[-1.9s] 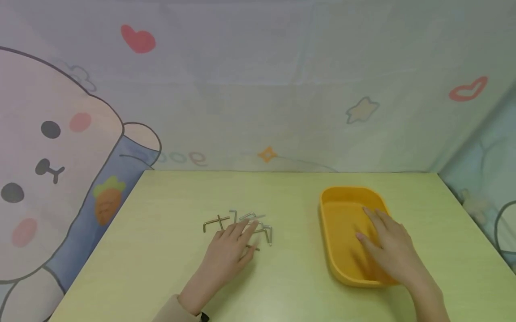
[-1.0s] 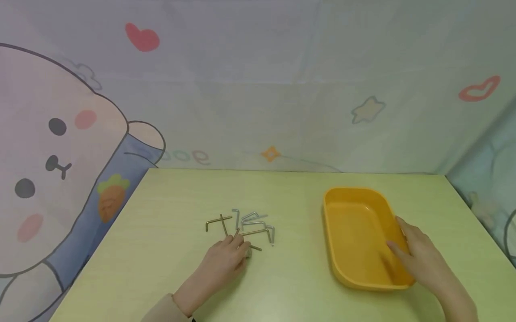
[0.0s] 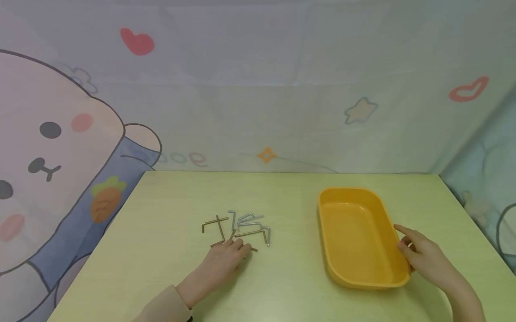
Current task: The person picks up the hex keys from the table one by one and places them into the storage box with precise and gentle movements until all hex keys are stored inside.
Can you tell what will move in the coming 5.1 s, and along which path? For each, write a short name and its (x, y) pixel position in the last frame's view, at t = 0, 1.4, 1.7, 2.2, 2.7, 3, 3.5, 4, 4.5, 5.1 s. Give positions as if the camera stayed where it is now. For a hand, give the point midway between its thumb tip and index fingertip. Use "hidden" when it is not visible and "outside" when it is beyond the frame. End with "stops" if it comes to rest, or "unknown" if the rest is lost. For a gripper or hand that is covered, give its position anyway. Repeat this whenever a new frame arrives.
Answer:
left hand: (242, 248) (245, 248) (242, 247) (247, 245) (256, 244) (265, 242) (276, 239) (291, 235) (305, 232) (320, 226)

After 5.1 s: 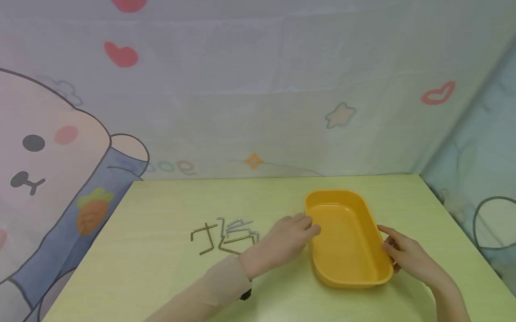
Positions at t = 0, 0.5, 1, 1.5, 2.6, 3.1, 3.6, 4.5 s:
left hand: (306, 228) (324, 230) (334, 234) (339, 243) (338, 249) (337, 249) (340, 245) (323, 233)

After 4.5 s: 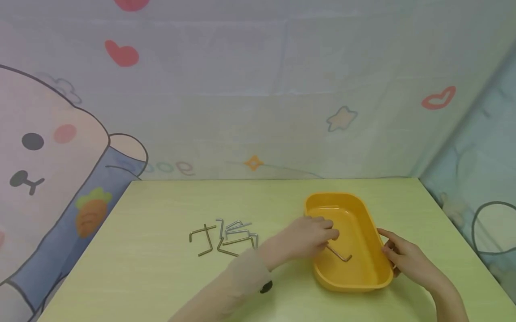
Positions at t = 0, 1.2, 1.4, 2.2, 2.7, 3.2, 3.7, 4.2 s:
left hand: (323, 236) (274, 236) (269, 236) (252, 245) (244, 248) stops

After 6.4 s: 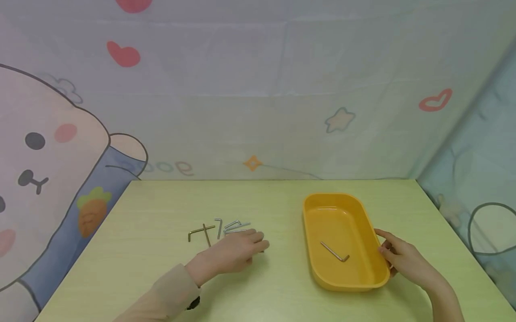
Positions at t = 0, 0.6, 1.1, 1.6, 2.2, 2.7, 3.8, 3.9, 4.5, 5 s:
left hand: (252, 244) (273, 243) (292, 239) (309, 239) (329, 250) (337, 253) (337, 261) (337, 261) (337, 261) (342, 258)

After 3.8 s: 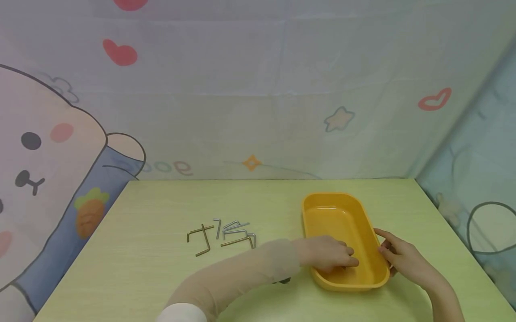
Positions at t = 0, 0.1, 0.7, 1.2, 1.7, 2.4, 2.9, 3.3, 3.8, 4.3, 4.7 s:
left hand: (337, 260) (336, 261) (337, 260) (341, 258) (335, 246) (320, 238) (304, 236) (290, 236) (271, 235) (252, 236) (246, 236)

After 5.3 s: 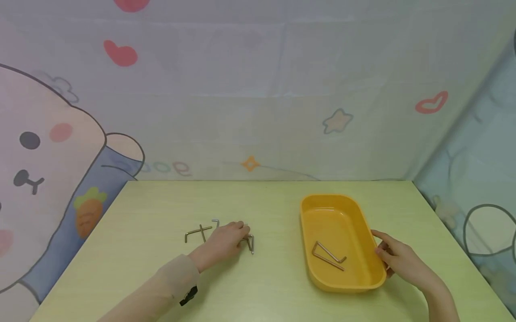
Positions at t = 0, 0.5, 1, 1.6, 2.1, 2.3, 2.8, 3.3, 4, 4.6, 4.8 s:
brass-colored hex key: (244, 239) (244, 239) (243, 236) (245, 238) (248, 237) (250, 238) (258, 238) (265, 237) (282, 234) (299, 233) (306, 233)
left hand: (241, 235) (241, 235) (241, 234) (241, 234) (241, 233) (242, 232) (248, 231) (256, 231) (271, 226) (289, 225) (295, 225)

